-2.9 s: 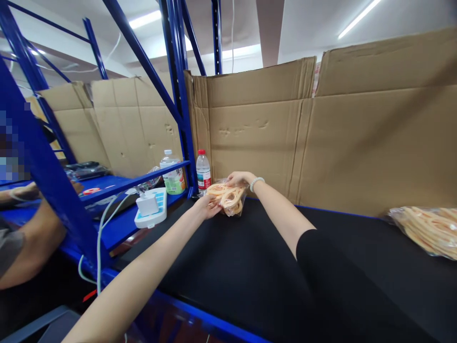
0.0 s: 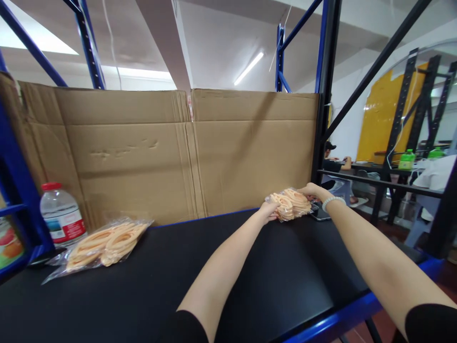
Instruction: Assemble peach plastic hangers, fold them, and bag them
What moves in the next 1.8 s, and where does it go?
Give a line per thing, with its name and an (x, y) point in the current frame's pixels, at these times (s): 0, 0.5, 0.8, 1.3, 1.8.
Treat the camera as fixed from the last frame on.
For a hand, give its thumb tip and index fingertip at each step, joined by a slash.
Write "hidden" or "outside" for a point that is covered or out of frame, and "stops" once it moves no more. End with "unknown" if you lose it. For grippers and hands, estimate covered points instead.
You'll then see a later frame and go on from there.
clear bag of peach folded hangers: (288, 201) (286, 201) (272, 200) (180, 232) (171, 255)
left hand: (280, 201)/(279, 203) (276, 199)/(277, 203) (263, 195)/(264, 197) (181, 234)/(178, 223) (172, 260)/(175, 241)
right hand: (295, 189)/(300, 192) (287, 191)/(289, 194) (273, 196)/(277, 197) (188, 229)/(192, 224) (211, 226)/(204, 238)

